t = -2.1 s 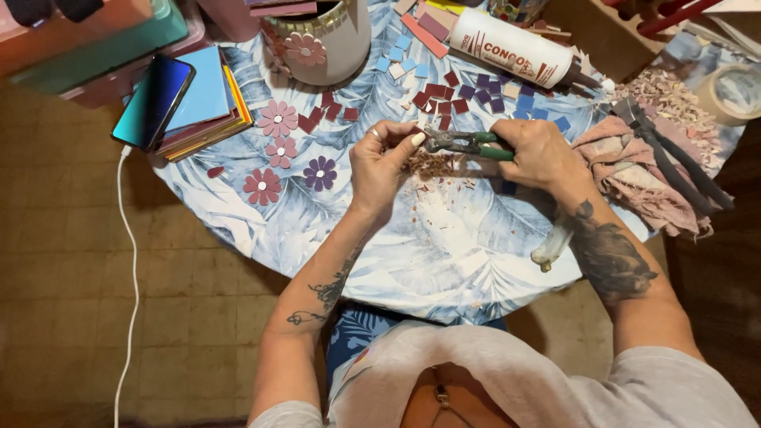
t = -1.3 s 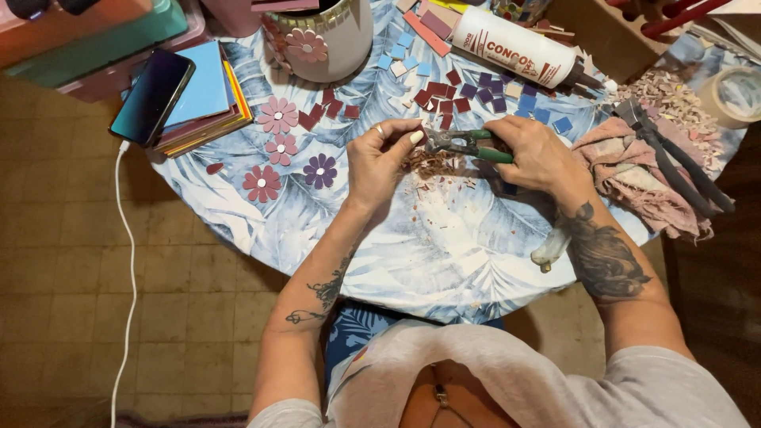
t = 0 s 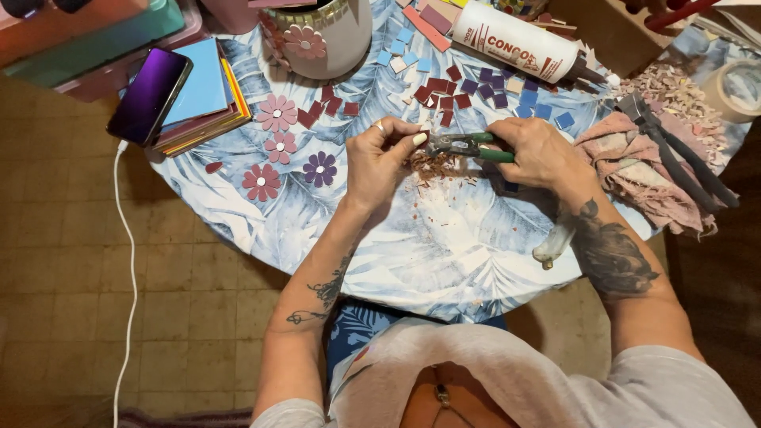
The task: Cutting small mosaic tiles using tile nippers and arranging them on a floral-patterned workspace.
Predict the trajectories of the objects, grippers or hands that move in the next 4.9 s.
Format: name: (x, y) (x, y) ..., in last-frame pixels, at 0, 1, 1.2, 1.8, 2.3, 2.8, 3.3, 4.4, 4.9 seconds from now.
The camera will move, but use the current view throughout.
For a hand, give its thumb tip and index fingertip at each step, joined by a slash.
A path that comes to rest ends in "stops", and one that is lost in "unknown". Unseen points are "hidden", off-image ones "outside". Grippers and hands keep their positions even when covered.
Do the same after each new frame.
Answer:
left hand: (420, 138)/(421, 128) (417, 138)/(422, 126) (415, 128)/(424, 123) (419, 136)/(419, 150) (419, 134)/(419, 151) (419, 135)/(418, 153) stops
right hand: (490, 152)/(493, 144) (485, 154)/(483, 131) (487, 153)/(486, 141) (490, 153)/(487, 134) (489, 152)/(488, 133) (485, 151)/(489, 143) (486, 150)/(489, 137) (483, 157)/(489, 150) (485, 157)/(492, 152)

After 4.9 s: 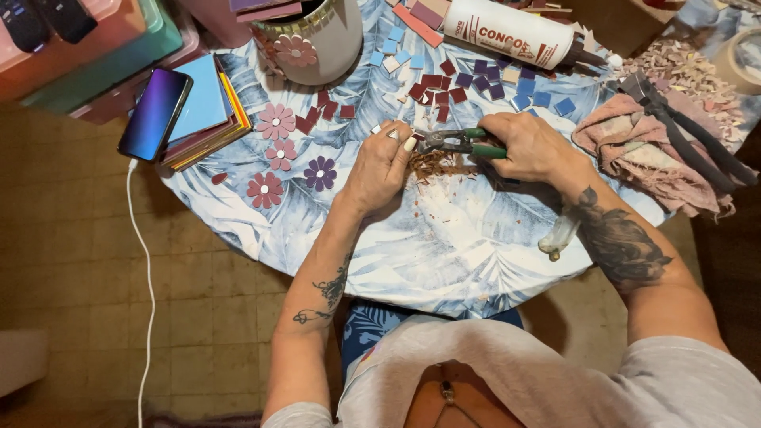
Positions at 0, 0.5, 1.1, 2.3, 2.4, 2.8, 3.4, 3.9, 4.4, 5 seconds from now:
right hand: (482, 150)/(489, 145) (480, 146)/(481, 131) (480, 150)/(492, 145) (488, 151)/(484, 127) (488, 152)/(483, 128) (483, 145)/(492, 139) (492, 156)/(474, 127) (484, 151)/(479, 138) stops

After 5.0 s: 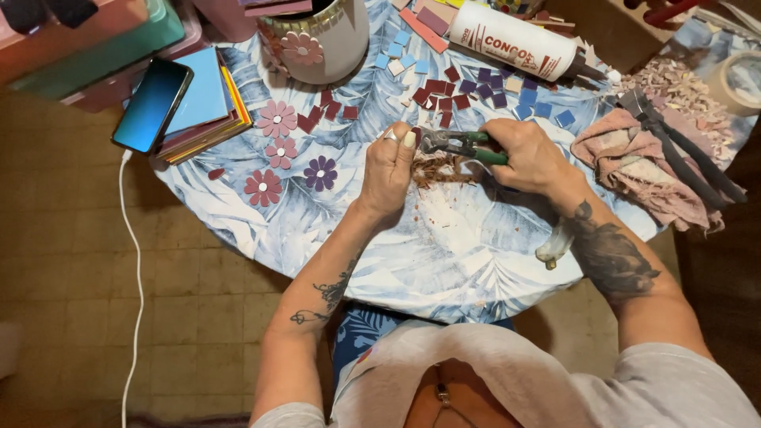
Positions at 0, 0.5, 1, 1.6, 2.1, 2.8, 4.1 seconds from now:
right hand: (481, 155)/(482, 145) (481, 160)/(470, 135) (481, 157)/(475, 143) (481, 159)/(474, 142) (479, 159)/(472, 145) (482, 153)/(480, 145) (486, 162)/(472, 141)

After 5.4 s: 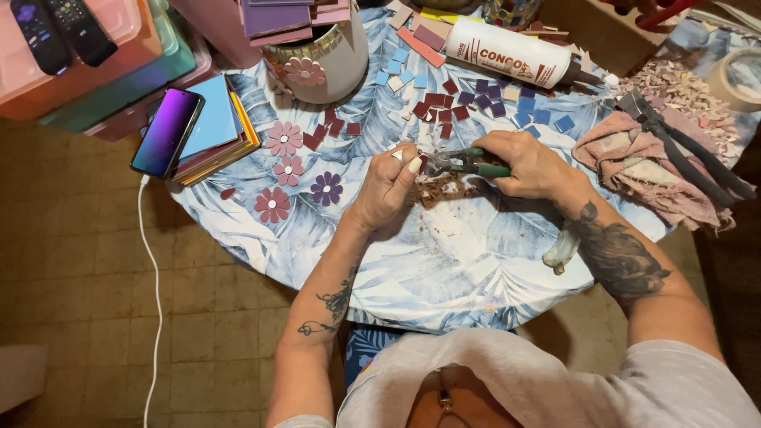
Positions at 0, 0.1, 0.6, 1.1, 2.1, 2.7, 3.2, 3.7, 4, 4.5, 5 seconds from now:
green-handled tile nippers: (468, 162) (469, 163) (467, 162) (467, 161) (466, 162) (467, 162) (487, 112) (473, 142) (471, 155) (472, 161) (460, 144)
small maroon tile piece: (422, 160) (423, 161) (423, 160) (422, 161) (421, 162) (421, 162) (433, 169) (435, 175) (438, 176) (448, 163) (399, 140)
left hand: (415, 160)/(411, 180) (415, 161)/(411, 181) (415, 160)/(411, 180) (414, 159)/(412, 179) (414, 159)/(410, 180) (412, 161)/(411, 182) (430, 167)/(431, 192) (431, 158)/(438, 176) (432, 154)/(446, 171) (449, 167)/(455, 184) (392, 142)/(397, 162)
right hand: (483, 171)/(473, 154) (482, 170)/(472, 152) (482, 171)/(472, 153) (480, 169)/(472, 152) (479, 169)/(471, 152) (482, 168)/(479, 160) (459, 166)/(452, 141) (435, 189)/(437, 169) (430, 193)/(437, 158) (443, 183)/(454, 150) (486, 166)/(471, 140)

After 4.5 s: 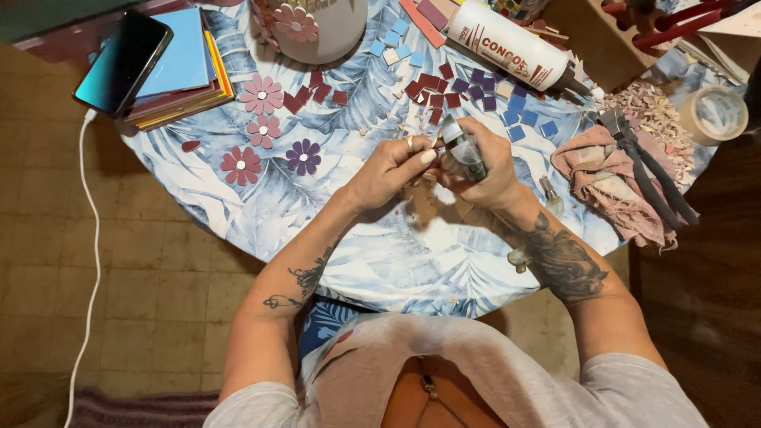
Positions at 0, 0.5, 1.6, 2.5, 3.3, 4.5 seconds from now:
green-handled tile nippers: (461, 151) (449, 132) (444, 143) (443, 143) (442, 142) (444, 149)
small maroon tile piece: (438, 149) (391, 116) (397, 130) (398, 130) (397, 132) (399, 143)
left hand: (438, 154)/(441, 171) (384, 117)/(385, 139) (388, 124)/(388, 147) (391, 130)/(388, 151) (393, 132)/(385, 149) (394, 143)/(387, 156)
right hand: (428, 168)/(445, 136) (472, 157)/(461, 129) (462, 156)/(460, 143) (459, 155)/(455, 141) (463, 159)/(454, 132) (460, 159)/(452, 141)

